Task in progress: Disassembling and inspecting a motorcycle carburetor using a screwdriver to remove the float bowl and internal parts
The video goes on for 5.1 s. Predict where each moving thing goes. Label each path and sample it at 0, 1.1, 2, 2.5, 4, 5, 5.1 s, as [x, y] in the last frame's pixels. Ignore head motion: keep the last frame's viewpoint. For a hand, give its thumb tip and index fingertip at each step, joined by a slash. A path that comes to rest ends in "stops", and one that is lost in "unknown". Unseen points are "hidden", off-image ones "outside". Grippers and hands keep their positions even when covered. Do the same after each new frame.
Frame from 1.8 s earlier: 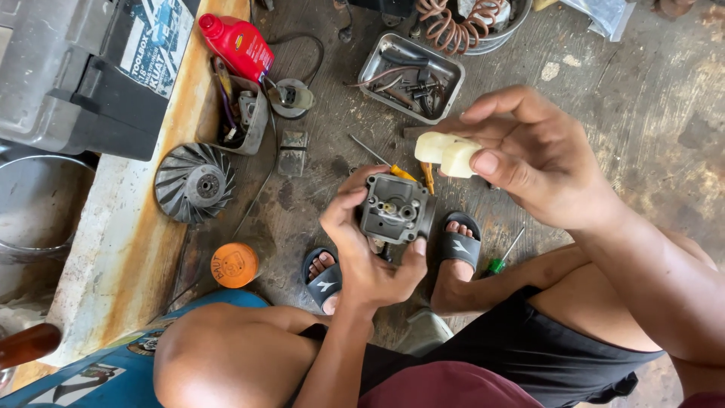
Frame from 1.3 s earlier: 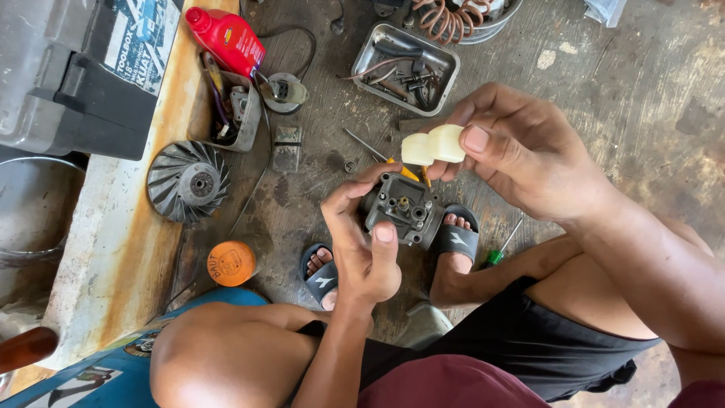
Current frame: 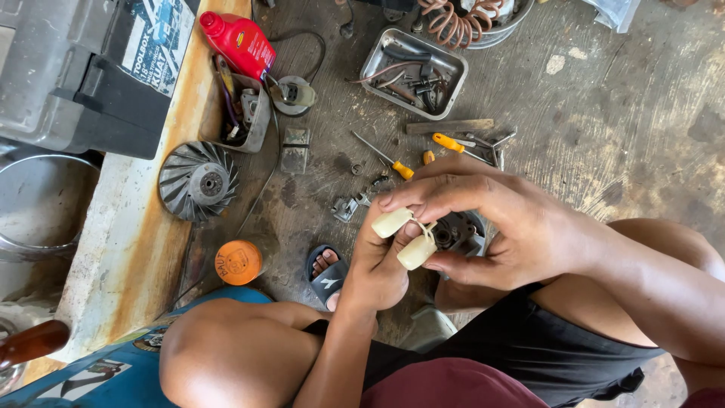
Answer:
grey metal carburetor body: [455, 233] [407, 222] [449, 254] [452, 263] [429, 241] [407, 228] [408, 228]
cream plastic carburetor float: [407, 236] [421, 200] [423, 210] [424, 216] [435, 212] [429, 209] [429, 208]
left hand: [416, 228]/[420, 205] [431, 235]/[391, 180] [438, 246]/[425, 197] [416, 230]/[432, 205] [454, 243]/[421, 197] [450, 236]/[411, 182] [452, 236]/[412, 182]
right hand: [428, 265]/[421, 217] [447, 231]/[444, 168] [444, 202]/[441, 190] [439, 196]/[443, 192] [453, 209]/[453, 195] [452, 206]/[453, 182] [453, 206]/[454, 180]

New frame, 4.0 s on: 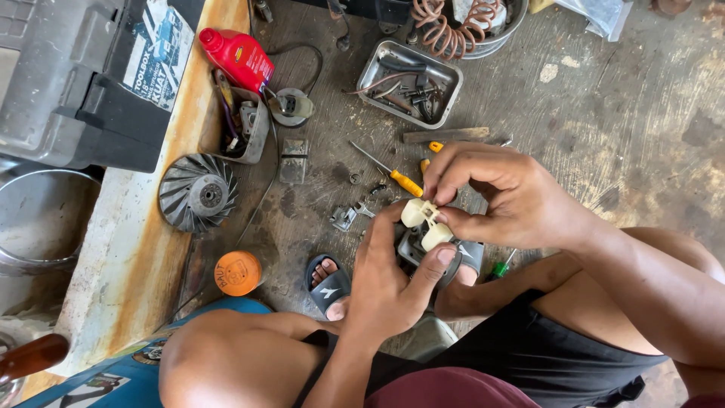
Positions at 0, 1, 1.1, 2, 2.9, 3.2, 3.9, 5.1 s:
grey metal carburetor body: [421, 252] [400, 240] [400, 240] [429, 257] [425, 253] [419, 253] [385, 233] [338, 191]
cream plastic carburetor float: [427, 223] [420, 221] [421, 220] [410, 226] [412, 225] [410, 224] [399, 212] [394, 170]
left hand: [446, 254]/[413, 208] [442, 247]/[403, 194] [443, 247]/[403, 195] [423, 258]/[411, 209] [430, 254]/[413, 206] [431, 255]/[410, 205] [428, 235]/[382, 188] [304, 172]/[307, 173]
right hand: [445, 220]/[444, 207] [444, 217]/[444, 194] [444, 217]/[445, 192] [443, 233]/[435, 202] [442, 223]/[426, 208] [439, 234]/[432, 214] [450, 190]/[430, 180] [401, 170]/[404, 170]

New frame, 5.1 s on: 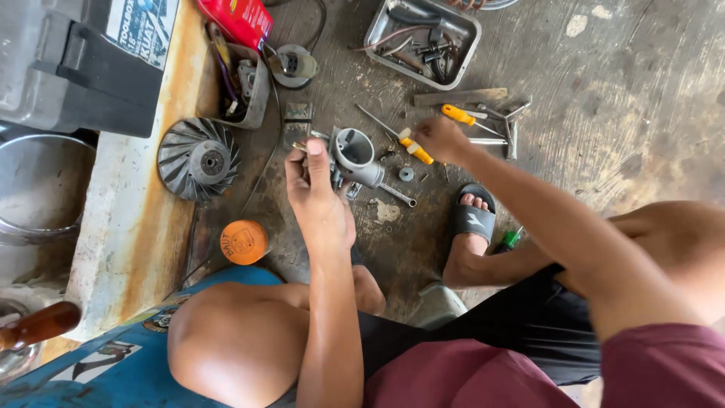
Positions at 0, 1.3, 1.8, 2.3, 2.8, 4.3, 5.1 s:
grey metal carburetor body: [349, 159] [418, 205] [431, 208] [431, 205] [428, 204] [421, 204] [425, 208]
tiny metal float needle valve: hidden [489, 186] [494, 204] [488, 221] [484, 214] [479, 204] [482, 204]
left hand: [312, 138]/[316, 140] [462, 219]/[475, 190] [477, 227]/[486, 201] [471, 234]/[481, 216] [468, 227]/[473, 207] [462, 219]/[466, 196] [458, 207]/[466, 197]
right hand: [414, 137]/[416, 137] [505, 200]/[508, 179] [501, 219]/[511, 199] [501, 231]/[507, 213] [496, 224]/[505, 203] [495, 219]/[489, 197] [513, 200]/[487, 190]

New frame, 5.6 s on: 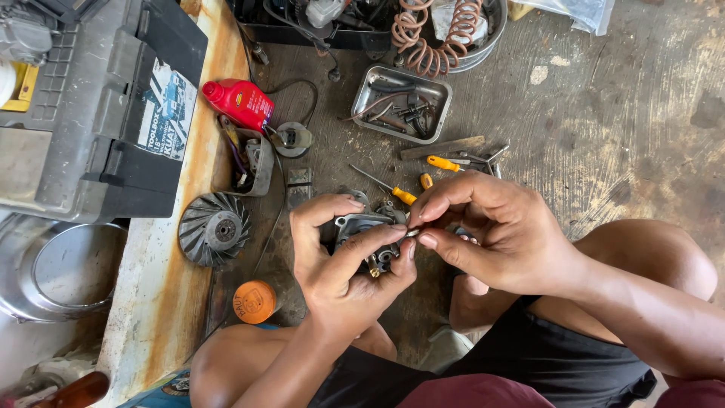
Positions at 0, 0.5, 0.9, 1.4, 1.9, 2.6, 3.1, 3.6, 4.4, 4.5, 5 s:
tiny metal float needle valve: [412, 232] [414, 235] [410, 236] [413, 238] [411, 240] [415, 242] [417, 244] [412, 239] [429, 239] [429, 237] [416, 230]
left hand: [406, 243]/[395, 227] [403, 239]/[405, 234] [400, 246]/[392, 232] [403, 251]/[395, 237] [405, 251]/[400, 234] [413, 258]/[406, 238] [415, 259]/[408, 239] [410, 255]/[405, 233] [408, 257]/[404, 239] [408, 251]/[399, 240] [414, 247]/[406, 218]
right hand: [434, 240]/[428, 216] [431, 238]/[426, 223] [439, 246]/[424, 220] [433, 242]/[427, 217] [427, 246]/[422, 235] [421, 251]/[428, 251] [428, 251]/[433, 235] [423, 239]/[428, 233] [441, 246]/[443, 239] [440, 245]/[445, 236] [427, 235]/[438, 231]

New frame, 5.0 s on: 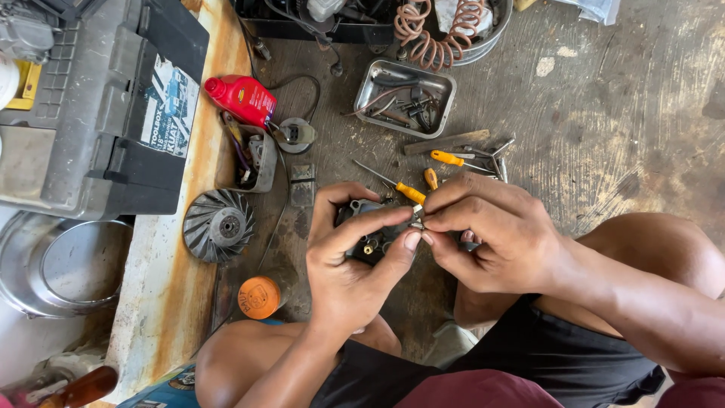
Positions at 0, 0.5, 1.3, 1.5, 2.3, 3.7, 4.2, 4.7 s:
tiny metal float needle valve: [417, 224] [417, 224] [414, 220] [414, 216] [423, 199] [419, 238] [428, 246] [428, 252]
left hand: [415, 242]/[406, 213] [395, 227]/[396, 210] [381, 219]/[385, 211] [369, 209]/[385, 217] [375, 250]/[369, 198] [402, 231]/[358, 219] [395, 235]/[354, 223] [395, 236]/[343, 226]
right hand: [428, 230]/[439, 226] [432, 227]/[435, 223] [426, 231]/[425, 217] [427, 226]/[423, 212] [435, 211]/[431, 198] [424, 243]/[427, 231] [429, 250]/[440, 238] [423, 258]/[439, 247]

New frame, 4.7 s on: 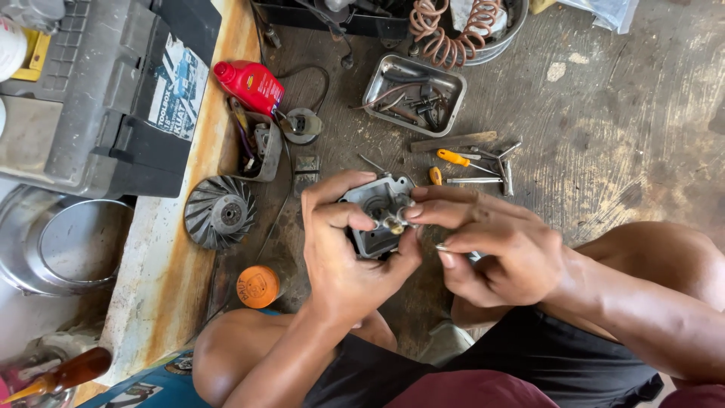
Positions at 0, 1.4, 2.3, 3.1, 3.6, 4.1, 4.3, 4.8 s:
grey metal carburetor body: [382, 215] [395, 208] [314, 158] [310, 165] [332, 178] [354, 194] stops
tiny metal float needle valve: [442, 247] [461, 230] [417, 199] hidden hidden hidden hidden hidden
left hand: [408, 230]/[359, 216] [431, 248]/[364, 196] [355, 176]/[281, 134] [359, 190]/[273, 142] [370, 203]/[298, 157] [383, 203]/[330, 157] [384, 208]/[329, 166] [372, 200]/[341, 168]
right hand: [435, 253]/[454, 243] [460, 242]/[478, 224] [413, 198]/[412, 195] [415, 203]/[419, 196] [401, 171]/[390, 146] [430, 196]/[424, 182] [427, 199]/[412, 186] [402, 224]/[381, 200]

